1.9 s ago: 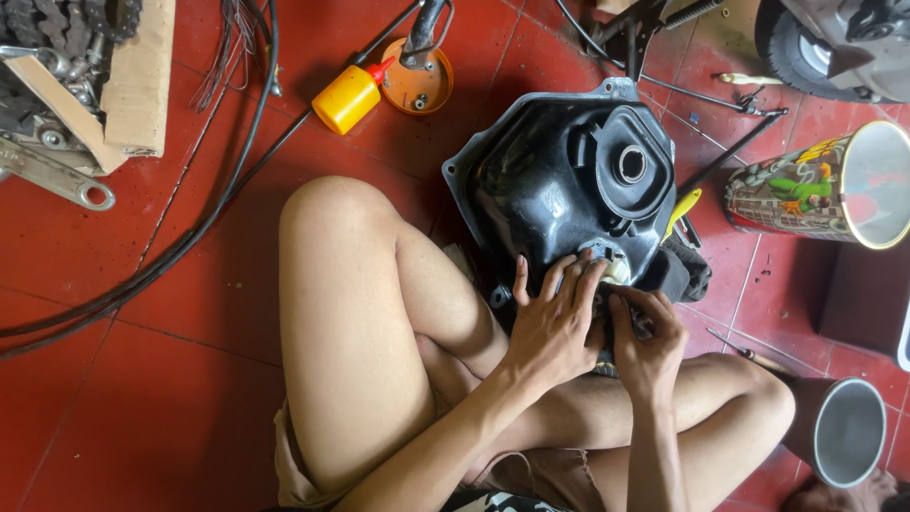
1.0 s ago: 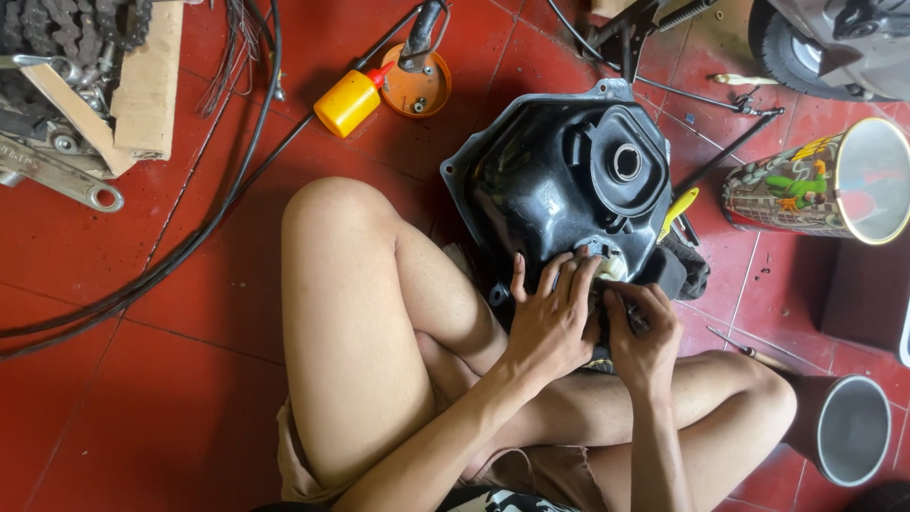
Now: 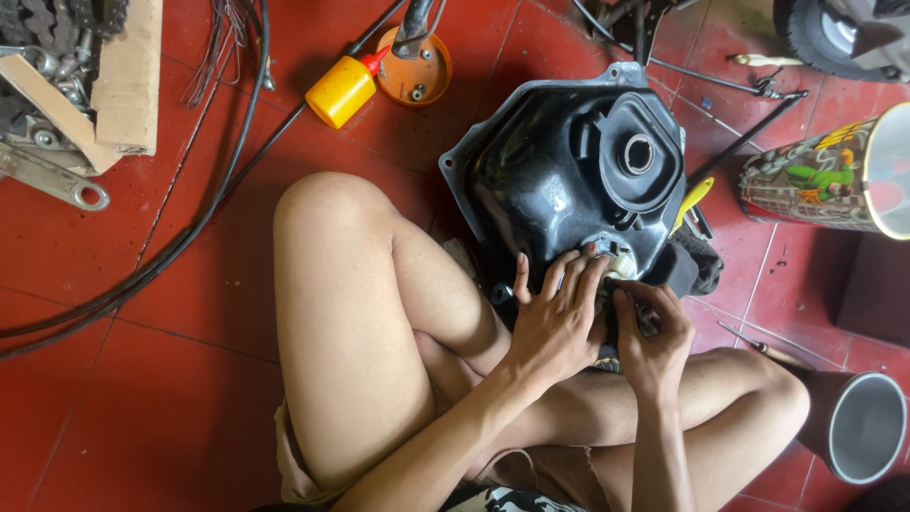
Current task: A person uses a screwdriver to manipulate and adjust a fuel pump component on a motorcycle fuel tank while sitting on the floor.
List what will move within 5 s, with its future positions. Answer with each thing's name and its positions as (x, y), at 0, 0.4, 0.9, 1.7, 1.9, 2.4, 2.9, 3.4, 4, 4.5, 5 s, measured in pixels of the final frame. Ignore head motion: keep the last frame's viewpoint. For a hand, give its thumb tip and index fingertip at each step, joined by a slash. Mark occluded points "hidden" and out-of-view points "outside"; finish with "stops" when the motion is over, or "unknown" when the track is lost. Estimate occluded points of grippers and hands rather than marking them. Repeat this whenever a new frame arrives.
screwdriver with red-capped clear handle: (647, 317) (644, 321) (643, 319) (644, 323) (648, 319) (661, 317) hidden hidden (681, 333) stops
left hand: (594, 323)/(605, 258) (595, 321)/(606, 258) (595, 320)/(606, 260) (599, 320)/(615, 263) (601, 319)/(610, 262) (605, 314)/(614, 259) (626, 314)/(622, 268) (624, 313)/(618, 269) (621, 312)/(619, 268) stops
right hand: (617, 292)/(616, 285) (617, 292)/(615, 285) (618, 292)/(616, 283) (614, 297)/(612, 290) (622, 295)/(621, 287) (629, 292)/(628, 284) (637, 304)/(637, 307) (645, 305)/(643, 313) (641, 298)/(637, 305) (641, 286)/(625, 295) (654, 296)/(651, 299)

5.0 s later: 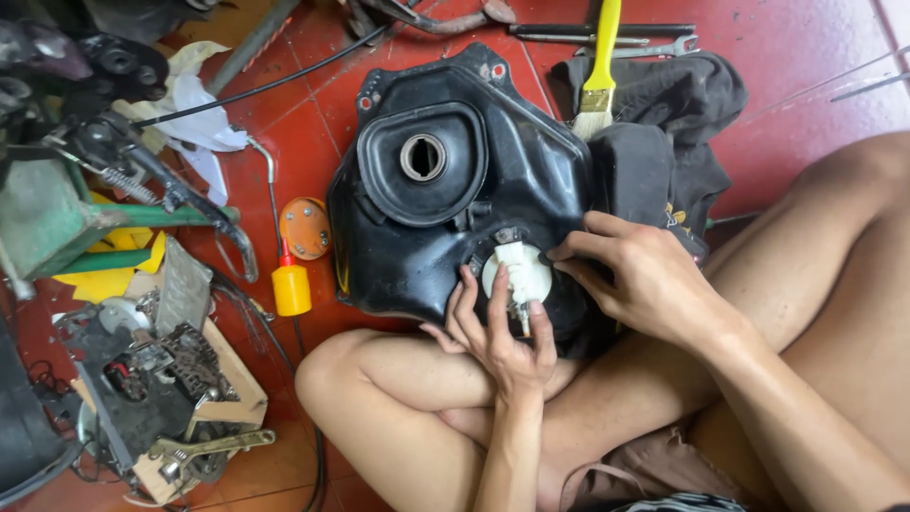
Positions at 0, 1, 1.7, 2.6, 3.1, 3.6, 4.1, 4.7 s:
screwdriver with red-capped clear handle: (642, 257) (649, 251) (649, 250) (657, 183) (629, 175) (615, 203) (631, 207) (616, 160)
right hand: (565, 264)/(568, 266) (559, 260)/(558, 272) (544, 267)/(554, 274) (568, 240)/(570, 245) (549, 228)/(538, 234) (535, 258)/(551, 270) (543, 243)/(548, 252) (539, 229)/(546, 237)

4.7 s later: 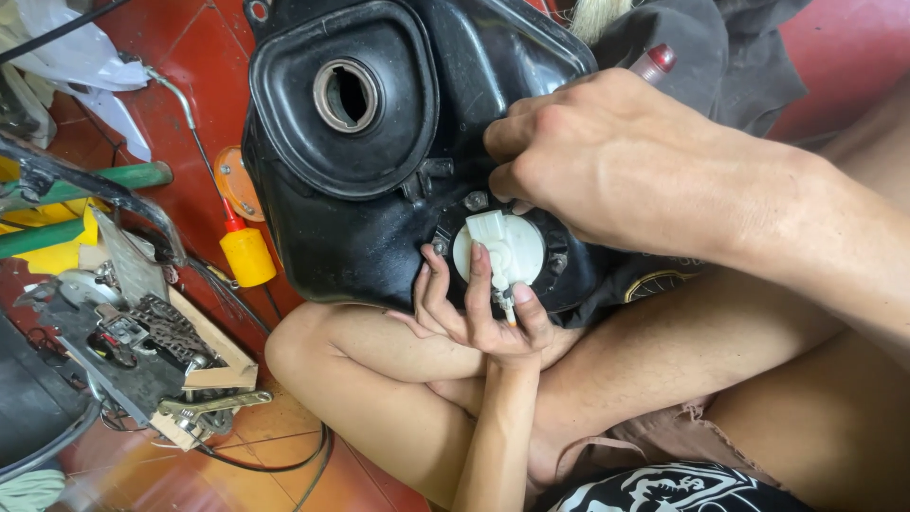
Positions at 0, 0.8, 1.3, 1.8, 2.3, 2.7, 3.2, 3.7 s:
screwdriver with red-capped clear handle: (636, 78) (628, 77) (713, 84) (690, 131) (694, 133) (682, 124) (577, 54) hidden
left hand: (517, 288)/(481, 248) (514, 289)/(479, 250) (517, 291)/(486, 250) (514, 289)/(480, 249) (515, 287)/(480, 248) (515, 290)/(454, 267) (511, 293)/(480, 244) (517, 291)/(495, 265)
right hand: (521, 191)/(533, 200) (531, 185)/(546, 212) (568, 189)/(566, 208) (567, 219)/(550, 239) (571, 222)/(551, 235) (554, 235)/(561, 238) (487, 201)/(479, 195) (507, 203)/(489, 199)

